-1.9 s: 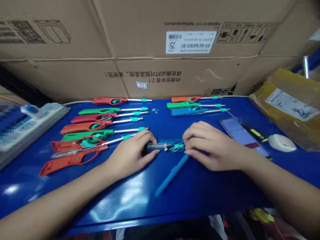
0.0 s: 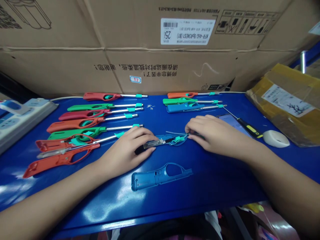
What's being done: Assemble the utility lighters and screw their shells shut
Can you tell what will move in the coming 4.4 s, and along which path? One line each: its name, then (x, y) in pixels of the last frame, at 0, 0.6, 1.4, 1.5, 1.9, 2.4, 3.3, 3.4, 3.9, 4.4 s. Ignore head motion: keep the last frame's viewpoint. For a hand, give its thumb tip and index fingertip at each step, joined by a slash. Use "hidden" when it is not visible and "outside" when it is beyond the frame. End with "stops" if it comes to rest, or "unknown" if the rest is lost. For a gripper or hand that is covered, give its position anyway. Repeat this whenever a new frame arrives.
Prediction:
blue lighter shell half: (161, 176) (161, 176) (161, 176) (161, 176) (161, 176) (161, 176) (162, 170) (162, 168) (160, 163) (160, 163)
blue lighter shell half: (168, 139) (166, 135) (161, 138) (162, 138) (161, 131) stops
clear fuel tank with valve: (152, 143) (146, 140) (148, 152) (149, 153) (150, 148) (153, 148) (155, 145) stops
metal nozzle tube with wired igniter: (193, 133) (194, 141) (191, 141) (191, 141) (189, 141) (186, 144) (191, 145) (191, 142) (186, 142) (184, 136)
left hand: (153, 148)/(160, 142) (151, 143)/(154, 138) (155, 154)/(158, 150) (154, 154)/(158, 151) (154, 151)/(157, 144) (156, 157)/(157, 152) (157, 179)/(151, 169) (156, 175)/(151, 165) (156, 173)/(150, 160) (156, 159)/(150, 152)
right hand: (190, 135)/(190, 136) (187, 143)/(186, 145) (178, 138)/(180, 138) (180, 140)/(181, 142) (179, 141)/(180, 141) (176, 144)/(180, 144) (188, 148)/(189, 148) (188, 144)/(189, 144) (186, 145)/(189, 145) (184, 139)/(182, 136)

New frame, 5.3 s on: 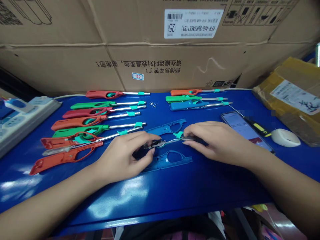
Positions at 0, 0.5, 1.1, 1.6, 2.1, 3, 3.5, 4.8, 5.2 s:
metal nozzle tube with wired igniter: (191, 138) (185, 150) (185, 147) (184, 148) (183, 151) (188, 139) (189, 138) (187, 141) (200, 156)
left hand: (153, 151)/(161, 141) (164, 160)/(170, 156) (161, 156)/(165, 154) (159, 156)/(169, 148) (161, 159)/(169, 151) (159, 153)/(162, 136) (157, 144)/(156, 135) (159, 146)/(161, 134) (162, 163)/(171, 155)
right hand: (186, 142)/(185, 139) (179, 154)/(177, 152) (180, 152)/(179, 148) (179, 151)/(177, 149) (177, 154)/(176, 151) (182, 145)/(180, 141) (185, 143)/(182, 138) (185, 145)/(179, 141) (195, 160)/(197, 160)

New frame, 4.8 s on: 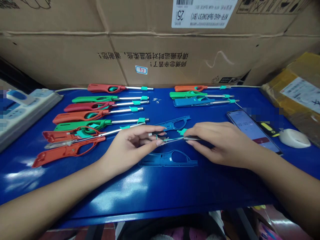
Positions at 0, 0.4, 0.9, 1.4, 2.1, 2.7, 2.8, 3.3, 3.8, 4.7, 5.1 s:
metal nozzle tube with wired igniter: (193, 139) (205, 154) (208, 159) (208, 157) (195, 155) (193, 154) (192, 154) (194, 152) (196, 152) (200, 150) (200, 150)
left hand: (163, 143)/(165, 130) (166, 161)/(176, 152) (166, 175)/(176, 156) (162, 165)/(170, 152) (163, 165)/(168, 152) (163, 167)/(169, 151) (162, 167)/(168, 151) (165, 165)/(168, 150) (161, 156)/(166, 153) stops
right hand: (190, 143)/(184, 138) (199, 158)/(202, 158) (200, 164)/(205, 163) (200, 160)/(200, 161) (198, 154)/(201, 159) (197, 152)/(199, 158) (197, 152)/(200, 159) (191, 156)/(185, 153) (187, 161)/(188, 164) (183, 156)/(172, 148) (183, 158)/(169, 151)

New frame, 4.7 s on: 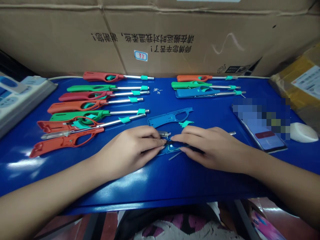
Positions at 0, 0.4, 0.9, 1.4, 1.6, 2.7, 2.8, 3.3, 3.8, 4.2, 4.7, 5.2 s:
blue lighter shell half: (166, 149) (166, 149) (167, 149) (170, 144) (170, 143) (169, 151) (169, 151) (169, 152) (168, 152) (168, 155) (164, 156) (162, 155)
green plastic trigger: (186, 123) (186, 123) (186, 123) (185, 124) (185, 124) (182, 143) (181, 145) (175, 146) (174, 146) (173, 149) stops
left hand: (161, 148)/(168, 146) (161, 149)/(168, 146) (161, 156)/(165, 146) (164, 150)/(171, 141) (167, 147)/(171, 140) (167, 156)/(171, 148) (166, 152)/(171, 149) (165, 150)/(165, 148) (165, 150)/(165, 149) (165, 155)/(165, 152) (164, 159)/(163, 151) (163, 161)/(164, 149)
right hand: (184, 149)/(173, 140) (184, 151)/(170, 144) (185, 150)/(171, 144) (192, 126)/(187, 121) (188, 129)/(188, 122) (183, 137)/(179, 139) (184, 138)/(179, 142) (185, 148)/(186, 149) (185, 146)/(185, 150) (184, 147)/(182, 152) stops

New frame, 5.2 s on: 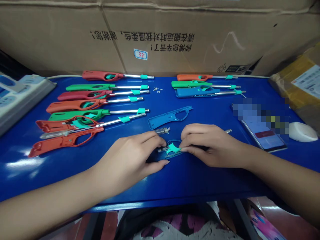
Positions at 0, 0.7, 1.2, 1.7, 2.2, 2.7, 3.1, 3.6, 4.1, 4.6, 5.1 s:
blue lighter shell half: (162, 155) (162, 153) (164, 154) (163, 155) (166, 155) (172, 153) (171, 149) (172, 149) (171, 148) (169, 146) (169, 146)
metal nozzle tube with wired igniter: (201, 145) (202, 143) (203, 143) (203, 143) (203, 143) (201, 146) (203, 144) (202, 144) (206, 138) (193, 140) (194, 140)
left hand: (163, 161)/(164, 148) (166, 159)/(165, 147) (167, 159)/(166, 147) (167, 158)/(166, 146) (168, 159)/(168, 143) (166, 157)/(175, 145) (164, 155)/(174, 142) (164, 155)/(173, 142) (165, 155)/(174, 142) (163, 152)/(171, 141) (163, 152)/(171, 140)
right hand: (185, 148)/(183, 153) (186, 146)/(183, 153) (188, 148)/(184, 154) (184, 149)/(182, 154) (185, 151)/(184, 154) (189, 146)/(186, 149) (193, 144)/(187, 146) (194, 144)/(194, 150) (202, 141)/(199, 138) (199, 138)/(197, 143) (201, 140)/(191, 140)

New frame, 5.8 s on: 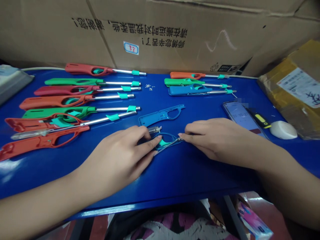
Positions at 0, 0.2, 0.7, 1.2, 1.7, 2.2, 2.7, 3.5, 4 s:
blue lighter shell half: (161, 146) (161, 146) (163, 148) (162, 149) (162, 149) (162, 150) (158, 151) (155, 149) (154, 147)
metal nozzle tube with wired igniter: (182, 139) (183, 139) (183, 142) (186, 142) (189, 141) (191, 139) (189, 137) (202, 137) (205, 137)
left hand: (153, 152)/(161, 141) (154, 152)/(162, 141) (156, 155)/(164, 142) (155, 157)/(165, 143) (156, 157)/(165, 144) (158, 158)/(166, 143) (155, 156)/(158, 141) (149, 134)/(150, 129) (154, 133)/(152, 133)
right hand: (193, 140)/(181, 139) (195, 141)/(182, 140) (187, 145)/(182, 144) unknown

